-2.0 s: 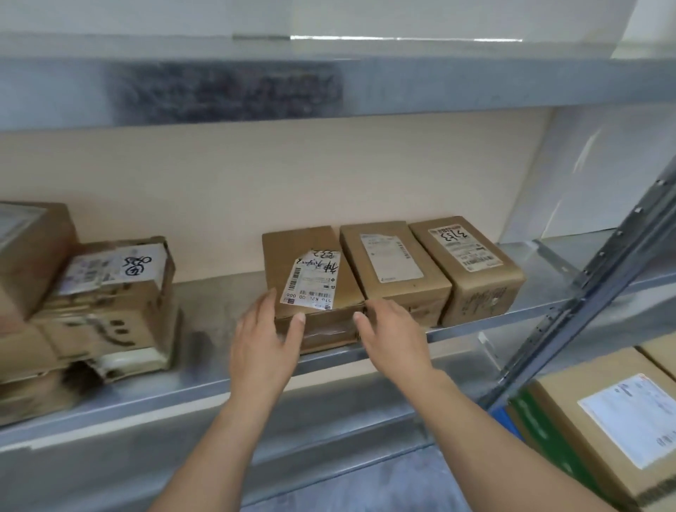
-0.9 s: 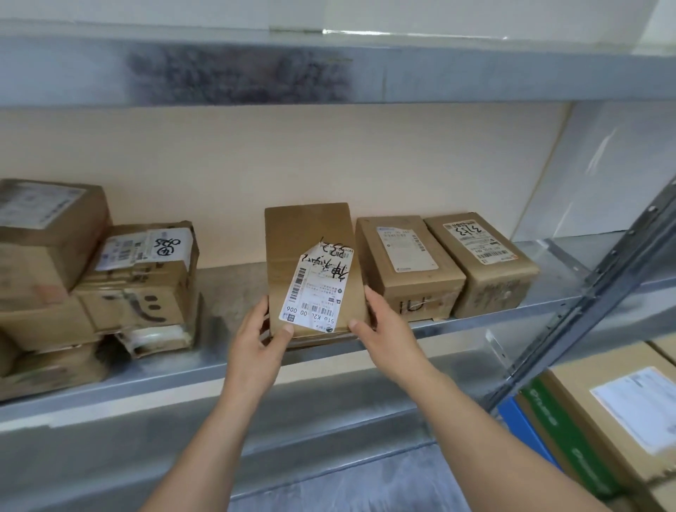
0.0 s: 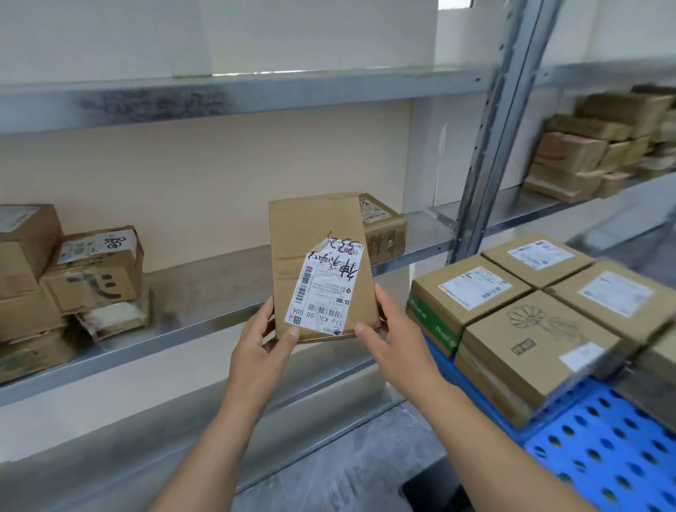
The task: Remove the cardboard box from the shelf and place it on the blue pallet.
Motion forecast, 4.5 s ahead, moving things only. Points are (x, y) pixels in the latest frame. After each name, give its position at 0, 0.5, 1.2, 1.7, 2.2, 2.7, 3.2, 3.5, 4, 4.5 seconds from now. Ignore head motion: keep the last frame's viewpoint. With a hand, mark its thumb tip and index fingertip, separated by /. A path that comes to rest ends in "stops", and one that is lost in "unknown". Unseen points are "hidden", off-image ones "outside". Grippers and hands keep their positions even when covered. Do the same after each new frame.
cardboard box with slanted torn label and black handwriting: (322, 266) (466, 289) outside (658, 461) (654, 437) (647, 442) stops
left hand: (296, 328)/(281, 290) (414, 348)/(413, 302) (601, 454)/(618, 405) (591, 450)/(584, 406) (583, 406)/(576, 382) (586, 401)/(588, 373) (518, 391)/(510, 353) (429, 346)/(417, 328) (328, 270)/(317, 250) (295, 238)/(292, 235)
right hand: (354, 325)/(358, 284) (494, 373)/(522, 323) outside outside (666, 497)/outside outside (543, 425)/(565, 396) (457, 360)/(470, 334) (360, 255)/(365, 233) (339, 226)/(351, 220)

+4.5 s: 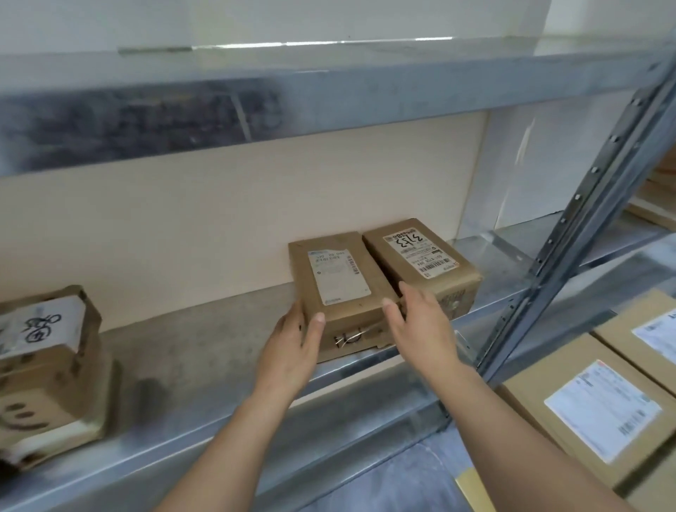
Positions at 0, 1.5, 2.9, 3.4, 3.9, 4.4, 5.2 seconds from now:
cardboard box with pale label, marked 10: (343, 292) outside hidden hidden hidden hidden hidden
left hand: (320, 313)/(312, 299) outside/(291, 453) unknown
right hand: (386, 296)/(401, 278) outside/(450, 441) unknown

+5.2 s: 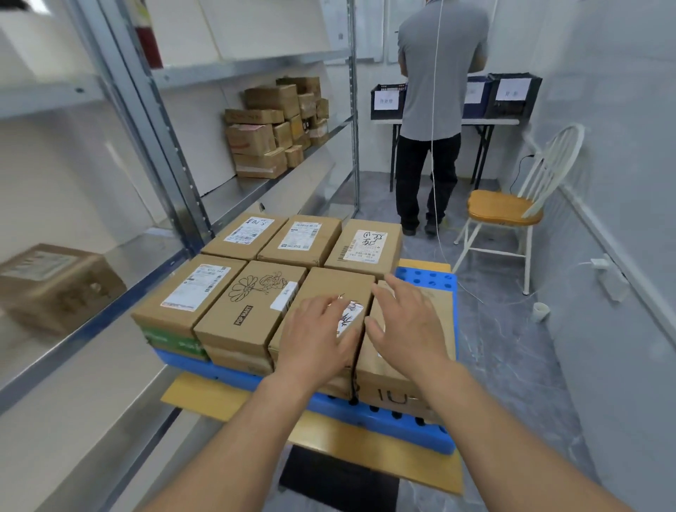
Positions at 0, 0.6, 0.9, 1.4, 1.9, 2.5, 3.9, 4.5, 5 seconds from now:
cardboard box with label marked 3753: (58, 285) (58, 285) (58, 285) (58, 285) (52, 285) (52, 248) (424, 197) (430, 254) (426, 260)
left hand: (359, 326)/(347, 312) (238, 299)/(202, 266) (140, 282)/(102, 258) (24, 277)/outside (27, 292)/outside (33, 288)/outside (394, 225)/(387, 187) (406, 266)/(401, 255) (402, 272)/(405, 267)
right hand: (369, 321)/(375, 289) (254, 316)/(265, 277) (160, 281)/(168, 244) (57, 260)/(81, 232) (65, 272)/(67, 262) (79, 265)/(72, 240) (433, 234)/(444, 212) (442, 279)/(448, 269) (446, 279)/(444, 277)

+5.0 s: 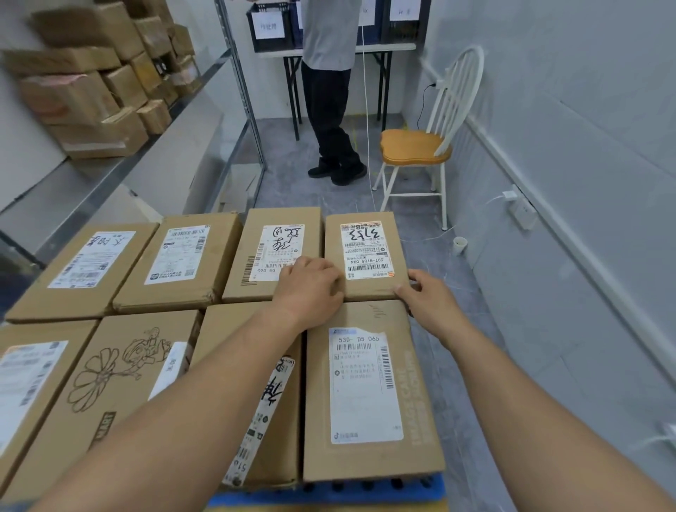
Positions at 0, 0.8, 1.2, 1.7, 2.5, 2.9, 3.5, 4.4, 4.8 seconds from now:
left hand: (340, 285)/(342, 273) (254, 276)/(252, 250) (244, 284)/(240, 264) (129, 243)/(124, 221) (107, 263)/(104, 242) (99, 290)/(101, 254) outside/(20, 413) outside (25, 425)/(9, 380)
right hand: (397, 283)/(392, 275) (286, 270)/(289, 243) (263, 274)/(269, 250) (204, 267)/(214, 241) (169, 268)/(183, 240) (135, 284)/(149, 249) (64, 467)/(101, 371) (240, 414)/(256, 357) (366, 401)/(396, 361)

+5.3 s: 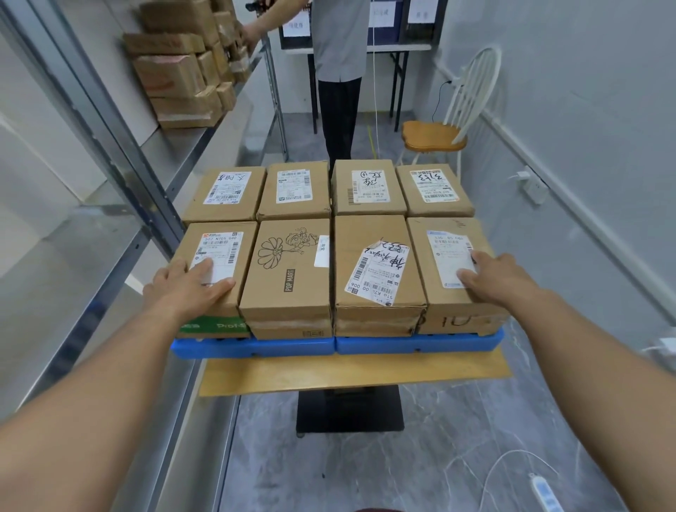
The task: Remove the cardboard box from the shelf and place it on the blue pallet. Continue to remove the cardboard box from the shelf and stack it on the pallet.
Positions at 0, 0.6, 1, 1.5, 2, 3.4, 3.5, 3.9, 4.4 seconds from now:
left hand: (229, 277)/(206, 257) (265, 267)/(245, 242) (267, 313)/(228, 282) (131, 508)/(20, 498) unknown
right hand: (460, 266)/(474, 248) (418, 250)/(426, 231) (321, 278)/(317, 246) (193, 498)/(173, 441) unknown

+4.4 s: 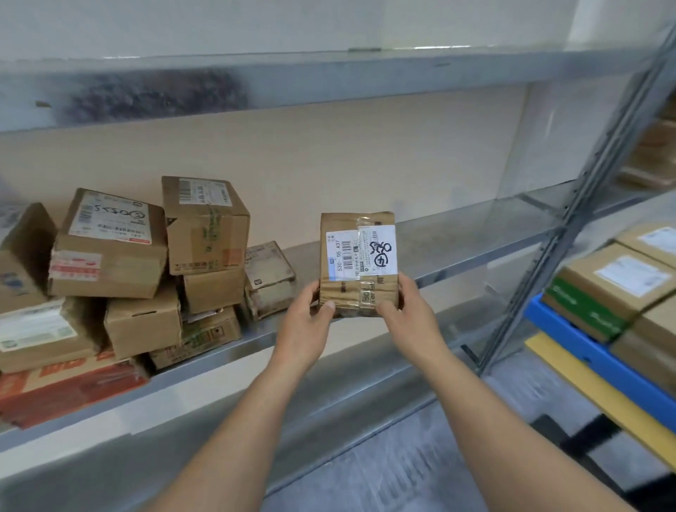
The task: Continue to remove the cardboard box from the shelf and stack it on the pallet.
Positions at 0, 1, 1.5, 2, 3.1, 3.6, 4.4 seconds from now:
small taped cardboard box with smiley print: (358, 261) outside outside outside outside stops
left hand: (330, 302)/(332, 280) (622, 269)/(631, 253) (669, 264)/(672, 254) (655, 259)/(639, 269) (668, 228)/(672, 185) (659, 226)/(672, 208) (662, 230)/(672, 209)
right hand: (380, 299)/(377, 273) outside outside outside outside outside outside

